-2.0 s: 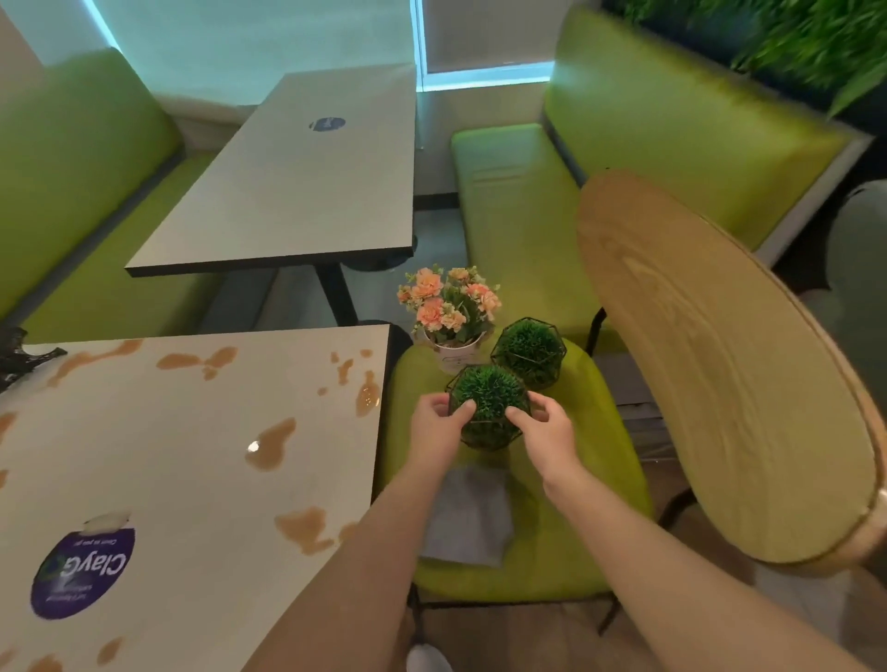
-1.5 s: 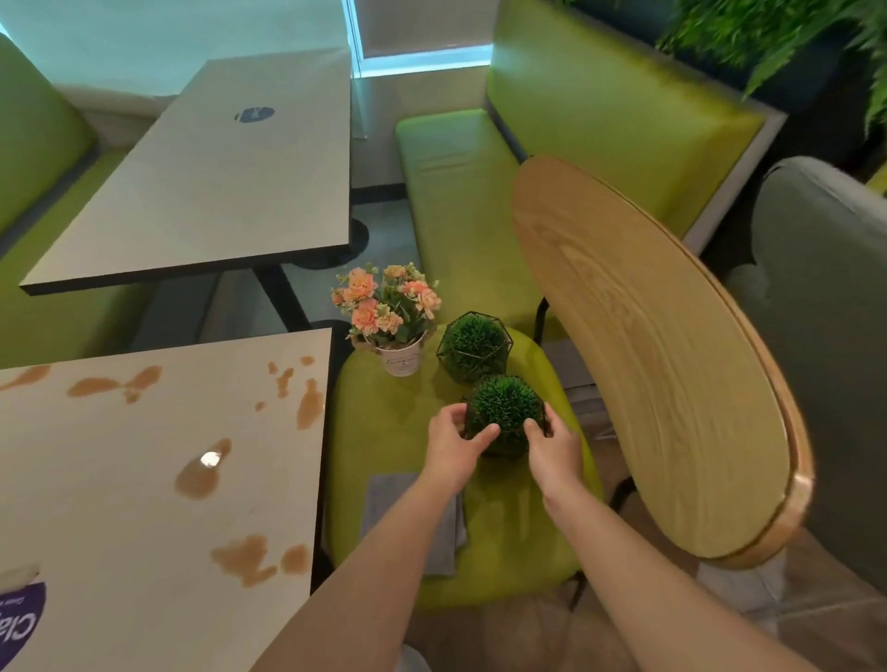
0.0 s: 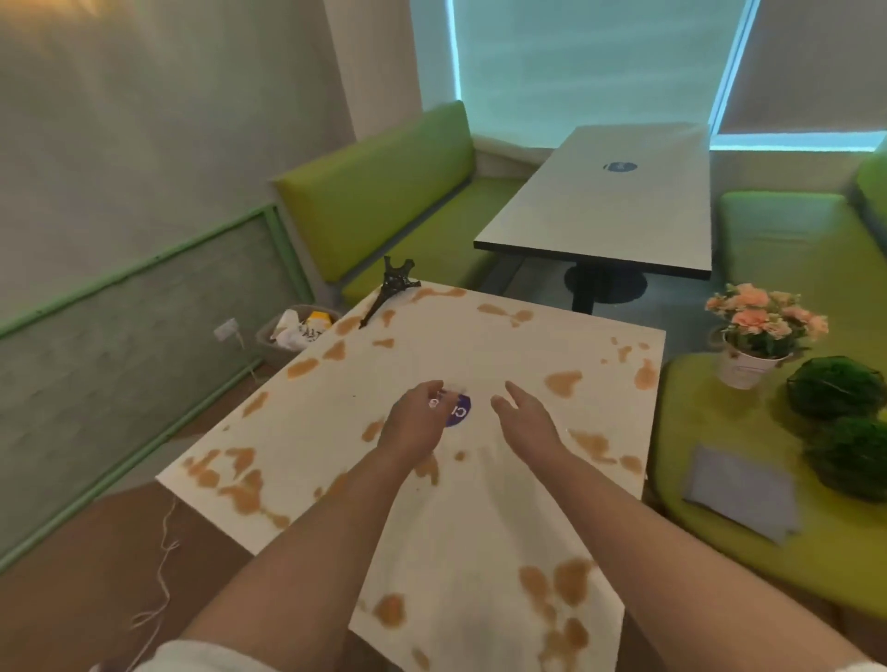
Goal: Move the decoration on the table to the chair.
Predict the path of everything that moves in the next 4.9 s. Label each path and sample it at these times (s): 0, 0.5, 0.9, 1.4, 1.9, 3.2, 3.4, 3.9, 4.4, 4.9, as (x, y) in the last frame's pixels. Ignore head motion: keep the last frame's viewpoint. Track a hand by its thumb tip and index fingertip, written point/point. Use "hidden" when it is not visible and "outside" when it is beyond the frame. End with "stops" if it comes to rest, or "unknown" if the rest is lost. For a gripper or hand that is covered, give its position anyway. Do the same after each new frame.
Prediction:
black Eiffel Tower model: (391, 285) (391, 285) (391, 285) (391, 285) (391, 285) (377, 253) (365, 277) (375, 317) (471, 366) (626, 445)
left hand: (454, 390)/(441, 382) (285, 394)/(283, 387) (277, 350)/(280, 350) (302, 335)/(304, 337) (321, 341)/(322, 330) (319, 344)/(315, 336) (324, 328)/(322, 330) (348, 317)/(363, 314) (449, 363)/(458, 357) (616, 452)/(626, 445)
right hand: (500, 393)/(509, 377) (345, 392)/(358, 381) (333, 353)/(341, 348) (345, 329)/(350, 327) (349, 318)/(356, 320) (369, 222)/(376, 230) (354, 221)/(360, 223) (374, 236)/(386, 243) (484, 339)/(486, 350) (596, 472)/(620, 450)

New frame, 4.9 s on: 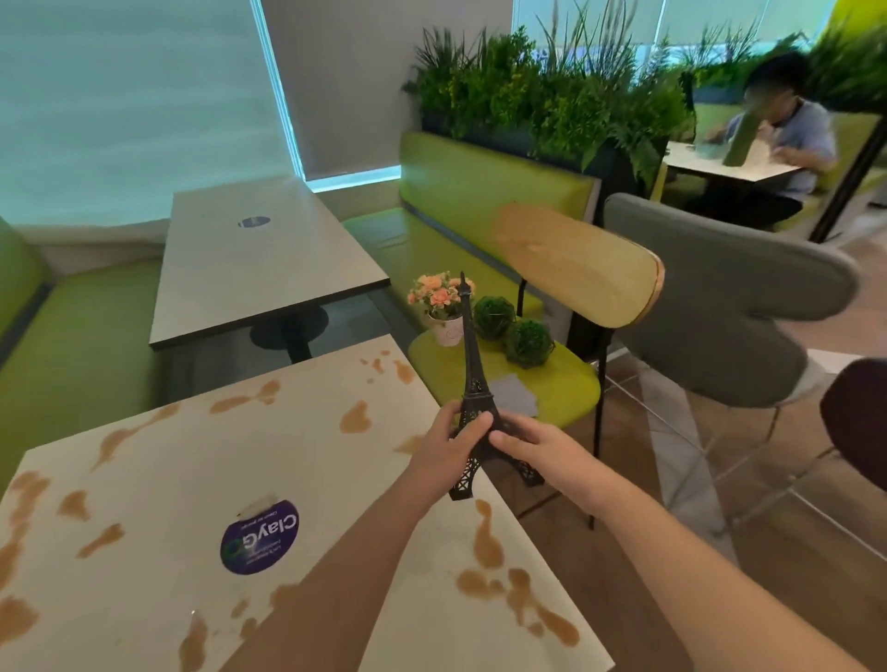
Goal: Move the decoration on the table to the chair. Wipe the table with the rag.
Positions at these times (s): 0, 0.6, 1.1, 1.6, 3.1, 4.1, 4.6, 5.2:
black Eiffel Tower model: (478, 409) (498, 347) (480, 332) (471, 347) stops
folded gray rag: (513, 396) (513, 396) (513, 396) (513, 396) (503, 400) (501, 459) (476, 515) (474, 504)
left hand: (488, 414)/(483, 407) (499, 365)/(489, 356) (486, 346)/(473, 338) (476, 359)/(455, 342) (499, 416)/(472, 420) (470, 447)/(459, 453) (448, 536)/(441, 527) (426, 610)/(401, 586)
right hand: (489, 437)/(482, 413) (506, 356)/(503, 341) (490, 336)/(487, 321) (484, 352)/(477, 334) (526, 410)/(534, 408) (499, 436)/(496, 432) (487, 494)/(469, 468) (461, 518)/(436, 502)

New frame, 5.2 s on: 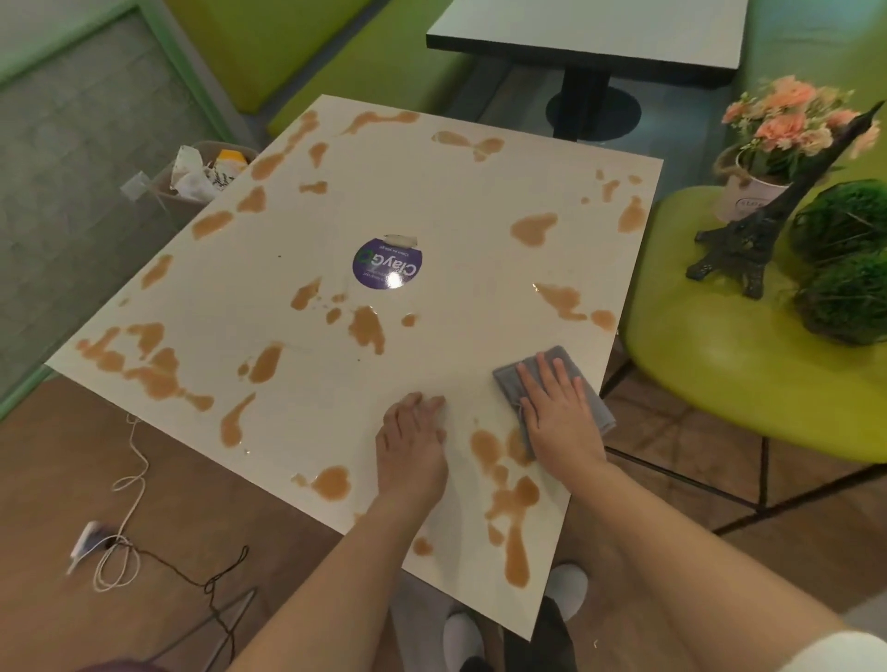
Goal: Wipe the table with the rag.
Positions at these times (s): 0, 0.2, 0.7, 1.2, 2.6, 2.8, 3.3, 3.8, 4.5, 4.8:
folded gray rag: (553, 398) (560, 408) (562, 400) (534, 423) (531, 461) (499, 521) (489, 540) (498, 512) (458, 548) (415, 528)
left hand: (431, 424)/(432, 391) (431, 425)/(432, 390) (430, 426)/(433, 392) (428, 429)/(431, 392) (429, 452)/(422, 409) (427, 451)/(422, 409) (386, 494)/(394, 469) (377, 537)/(340, 532) (330, 511)/(302, 509) (334, 511)/(290, 499)
right hand: (526, 396)/(524, 362) (548, 422)/(523, 386) (538, 402)/(527, 366) (504, 440)/(491, 399) (498, 467)/(496, 423) (463, 537)/(461, 484) (462, 566)/(446, 514) (468, 533)/(455, 483) (431, 571)/(409, 525) (377, 544)/(369, 499)

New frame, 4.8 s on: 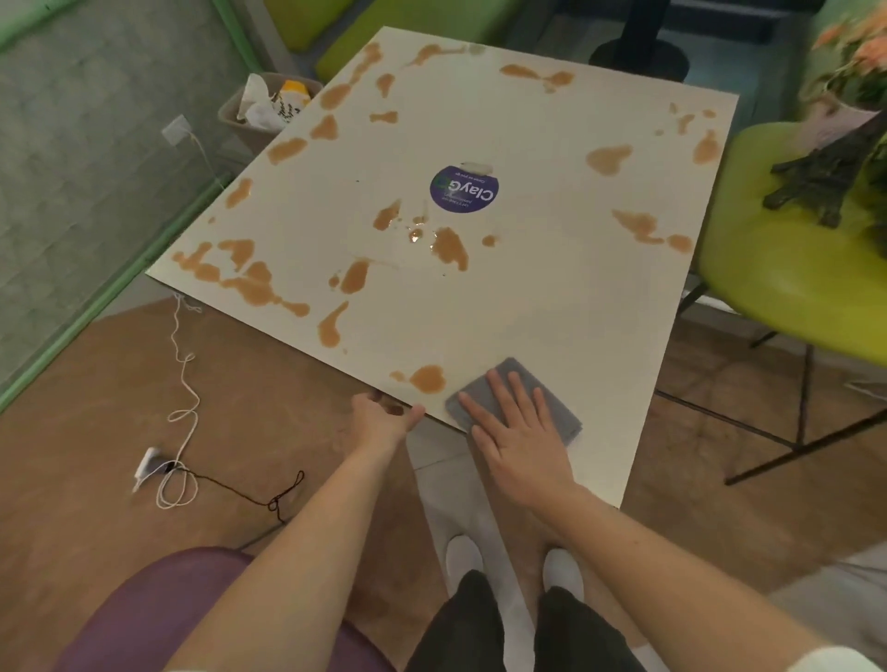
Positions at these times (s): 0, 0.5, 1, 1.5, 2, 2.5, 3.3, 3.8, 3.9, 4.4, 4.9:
folded gray rag: (513, 410) (499, 406) (502, 360) (479, 341) (445, 353) (436, 377) (419, 357) (388, 354) (385, 333) (356, 310) (360, 315)
left hand: (425, 405)/(377, 398) (418, 409)/(374, 396) (382, 382)/(345, 379) (383, 384)/(341, 378) (379, 382)/(343, 379) (376, 380)/(341, 378) (359, 361)/(339, 393) (295, 338)/(274, 354) stops
right hand: (480, 421)/(466, 388) (471, 420)/(455, 389) (473, 360)/(474, 330) (456, 337)/(442, 324) (421, 366)/(401, 350) (407, 403)/(389, 374) (386, 369)/(385, 343) (358, 365)/(357, 339) (355, 340)/(354, 315) (327, 317)/(329, 295) (329, 324)/(333, 299)

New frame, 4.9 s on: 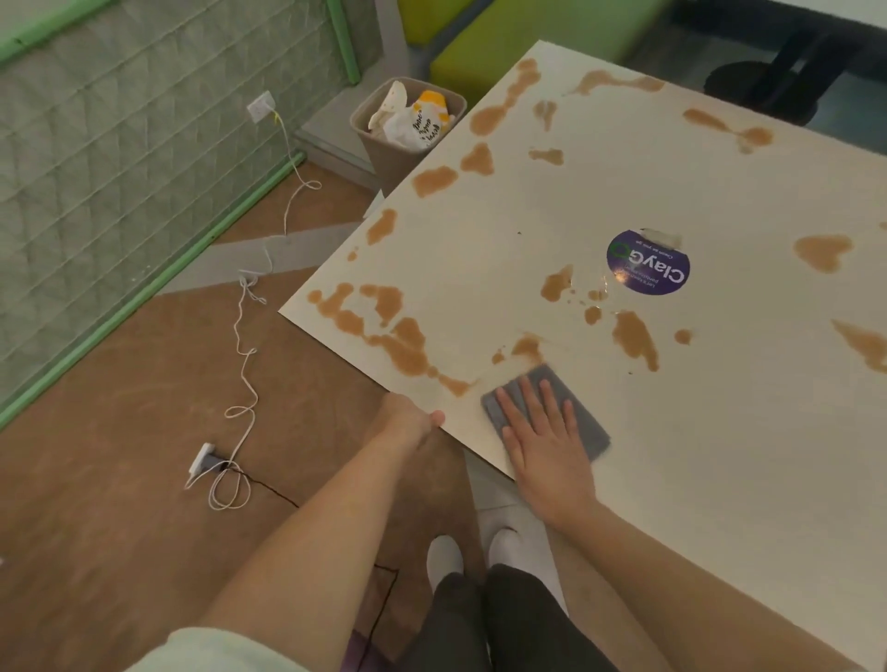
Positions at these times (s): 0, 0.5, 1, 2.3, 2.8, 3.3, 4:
folded gray rag: (545, 417) (531, 418) (523, 391) (503, 367) (454, 338) (440, 349) (432, 332)
left hand: (439, 416)/(414, 418) (436, 414)/(413, 419) (442, 414)/(419, 420) (364, 356)/(350, 374) (356, 357)/(324, 345) (355, 357)/(324, 343) (354, 359)/(331, 346)
right hand: (510, 425)/(504, 387) (499, 432)/(490, 397) (490, 409)/(476, 376) (474, 376)/(467, 346) (425, 342)/(423, 314) (407, 353)/(410, 322) (405, 339)/(411, 304)

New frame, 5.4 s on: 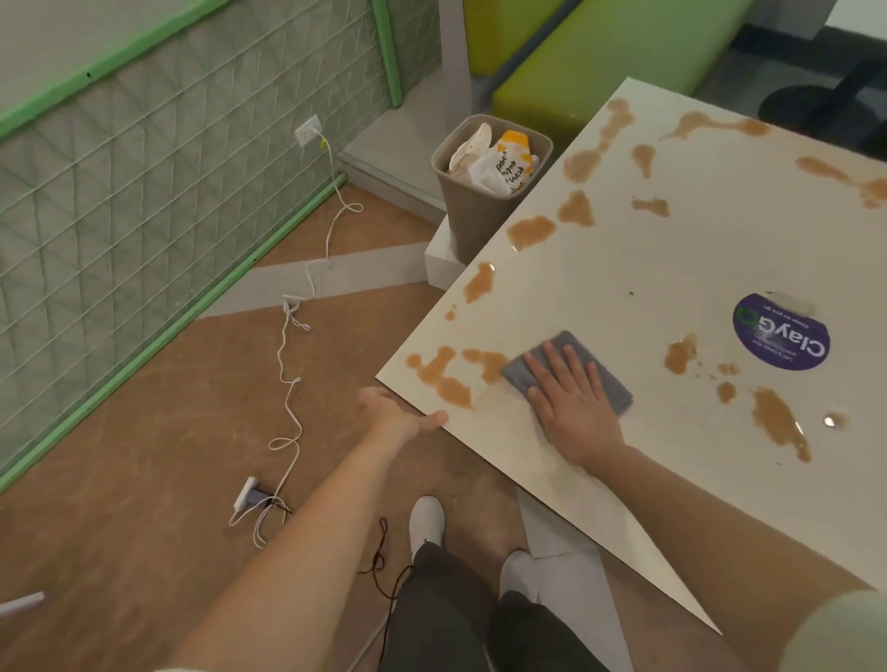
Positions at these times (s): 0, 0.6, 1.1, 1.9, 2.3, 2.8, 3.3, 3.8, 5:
folded gray rag: (565, 381) (501, 403) (488, 400) (500, 403) (483, 381) (464, 384) (464, 377) (480, 376) (508, 355)
left hand: (439, 411)/(388, 397) (390, 386)/(389, 361) (395, 388)/(390, 362) (397, 388)/(390, 362) (395, 392)/(391, 363) (378, 381)/(390, 365) (404, 336)/(400, 350) (419, 317)/(421, 323) (430, 315)/(439, 302)
right hand: (538, 384)/(534, 351) (468, 409)/(468, 378) (453, 404)/(463, 368) (466, 401)/(477, 370) (453, 380)/(456, 349) (430, 383)/(439, 355) (426, 373)/(435, 347) (445, 377)/(457, 348) (482, 340)/(506, 321)

